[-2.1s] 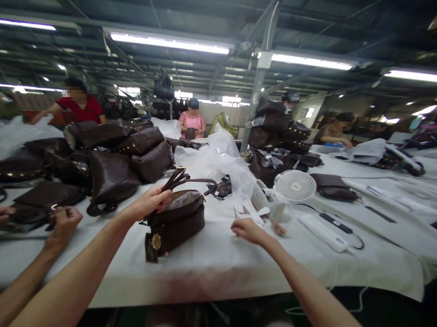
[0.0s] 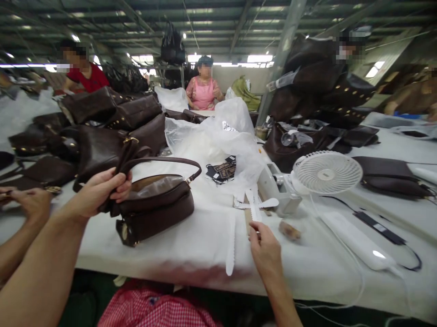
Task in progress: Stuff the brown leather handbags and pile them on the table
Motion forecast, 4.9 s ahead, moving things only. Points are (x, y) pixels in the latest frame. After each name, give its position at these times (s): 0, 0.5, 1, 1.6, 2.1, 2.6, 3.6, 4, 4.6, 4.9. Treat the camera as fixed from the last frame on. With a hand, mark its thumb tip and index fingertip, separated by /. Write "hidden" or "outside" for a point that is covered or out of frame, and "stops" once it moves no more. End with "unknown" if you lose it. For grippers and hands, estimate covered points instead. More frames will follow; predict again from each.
brown leather handbag: (156, 211) (131, 220) (121, 222) (118, 231) (122, 227) (124, 227) (131, 220) (123, 225) (129, 222) (125, 223)
white serrated paper tie strip: (231, 247) (228, 241) (178, 250) (121, 201) (118, 208) (119, 203) (114, 190) (112, 184) (125, 185) (121, 185)
left hand: (128, 176)/(131, 178) (121, 181)/(120, 184) (116, 182)/(117, 185) (122, 188)/(136, 181) (136, 184)/(138, 155) (128, 172)/(135, 173) (141, 179)/(143, 186) (132, 175)/(144, 185) (140, 181)/(150, 187) (139, 182)/(151, 188)
right hand: (247, 229)/(242, 225) (232, 228)/(228, 233) (175, 224)/(187, 231) (120, 184)/(128, 186) (113, 181)/(140, 181) (115, 173)/(140, 175) (128, 176)/(134, 174) (118, 170)/(127, 175) (121, 178)/(137, 165) (114, 179)/(136, 172)

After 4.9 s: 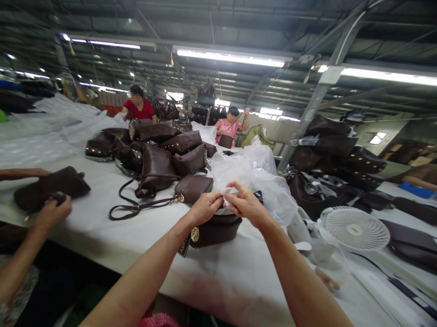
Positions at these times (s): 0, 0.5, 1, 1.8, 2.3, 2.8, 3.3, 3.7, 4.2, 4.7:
left hand: (224, 198)/(228, 205) (225, 200)/(229, 205) (224, 200)/(225, 209) (227, 201)/(224, 210) (228, 202)/(224, 211) (228, 202)/(224, 210) (227, 205)/(221, 211) (225, 197)/(231, 195) (231, 205)/(228, 211) (233, 206)/(226, 213)
right hand: (223, 193)/(226, 191) (225, 191)/(229, 192) (225, 198)/(230, 199) (228, 193)/(225, 197) (230, 192)/(229, 192) (230, 196)/(229, 200) (226, 193)/(225, 198) (231, 185)/(228, 186) (231, 183)/(227, 186) (229, 176)/(227, 179)

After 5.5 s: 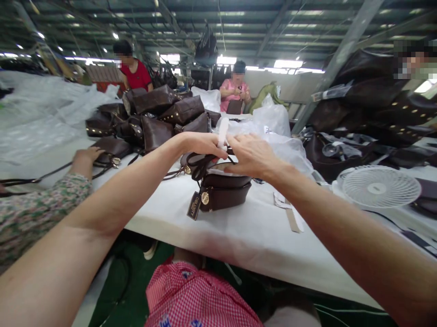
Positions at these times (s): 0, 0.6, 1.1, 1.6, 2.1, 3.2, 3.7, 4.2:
brown leather handbag: (224, 189) (231, 178) (229, 180) (221, 184) (219, 181) (224, 183) (224, 180) (230, 181)
white serrated paper tie strip: (223, 134) (223, 142) (226, 155) (238, 179) hidden hidden hidden hidden
left hand: (225, 158)/(220, 161) (230, 189)/(235, 181) (225, 184)/(228, 180) (223, 184)/(229, 182) (223, 183)/(226, 186) (224, 195)/(224, 199) (216, 187)/(217, 192) (230, 179)/(225, 187)
right hand: (227, 160)/(229, 142) (238, 160)/(231, 160) (233, 167)/(235, 173) (242, 171)/(231, 172) unknown

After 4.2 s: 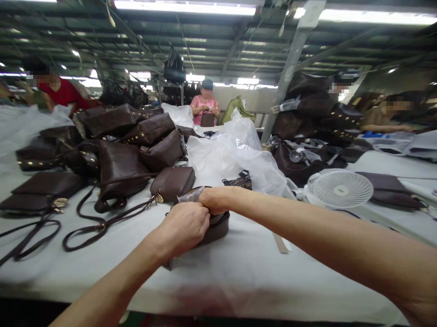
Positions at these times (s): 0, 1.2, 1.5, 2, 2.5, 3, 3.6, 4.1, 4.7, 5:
brown leather handbag: (205, 218) (210, 227) (208, 227) (203, 227) (201, 230) (204, 236) (210, 246) (210, 251) (215, 256) (220, 263)
left hand: (205, 216)/(201, 226) (218, 197)/(219, 196) (207, 189)/(210, 188) (197, 198)/(197, 195) (191, 208)/(187, 206) (183, 210)/(187, 205) (224, 258)/(232, 248) (232, 255)/(227, 258) (218, 236)/(215, 247) (213, 232)/(210, 241)

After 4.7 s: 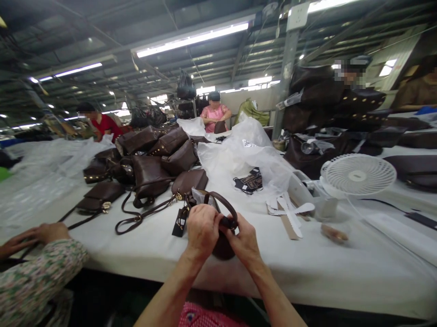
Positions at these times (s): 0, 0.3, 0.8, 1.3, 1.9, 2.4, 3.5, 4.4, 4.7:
brown leather handbag: (217, 229) (221, 233) (226, 225) (222, 239) (228, 240) (235, 235) (238, 224) (244, 224) (244, 223)
left hand: (218, 212)/(216, 221) (214, 210)/(212, 216) (209, 221)/(209, 211) (212, 243)/(211, 222) (230, 246)/(230, 245) (237, 238)/(239, 235) (241, 232)/(241, 223) (238, 218)/(243, 217) (233, 215)/(238, 213)
right hand: (225, 226)/(227, 225) (233, 227)/(236, 228) (252, 206)/(251, 200) (219, 212)/(220, 215) (227, 221)/(225, 227) (237, 217)/(237, 224) (242, 230)/(248, 228) (251, 205)/(244, 203) (249, 194)/(250, 202)

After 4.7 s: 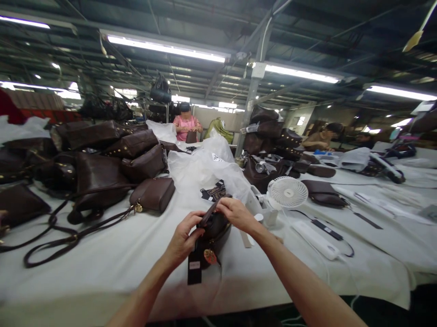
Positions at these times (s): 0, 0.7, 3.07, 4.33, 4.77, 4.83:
brown leather handbag: (212, 236) (215, 237) (248, 262) hidden hidden hidden
left hand: (203, 228)/(207, 227) (200, 231)/(194, 211) (242, 245)/(249, 227) (134, 198)/(133, 199) (141, 198)/(140, 198) (140, 197)/(140, 195)
right hand: (218, 207)/(218, 215) (203, 214)/(207, 225) unknown

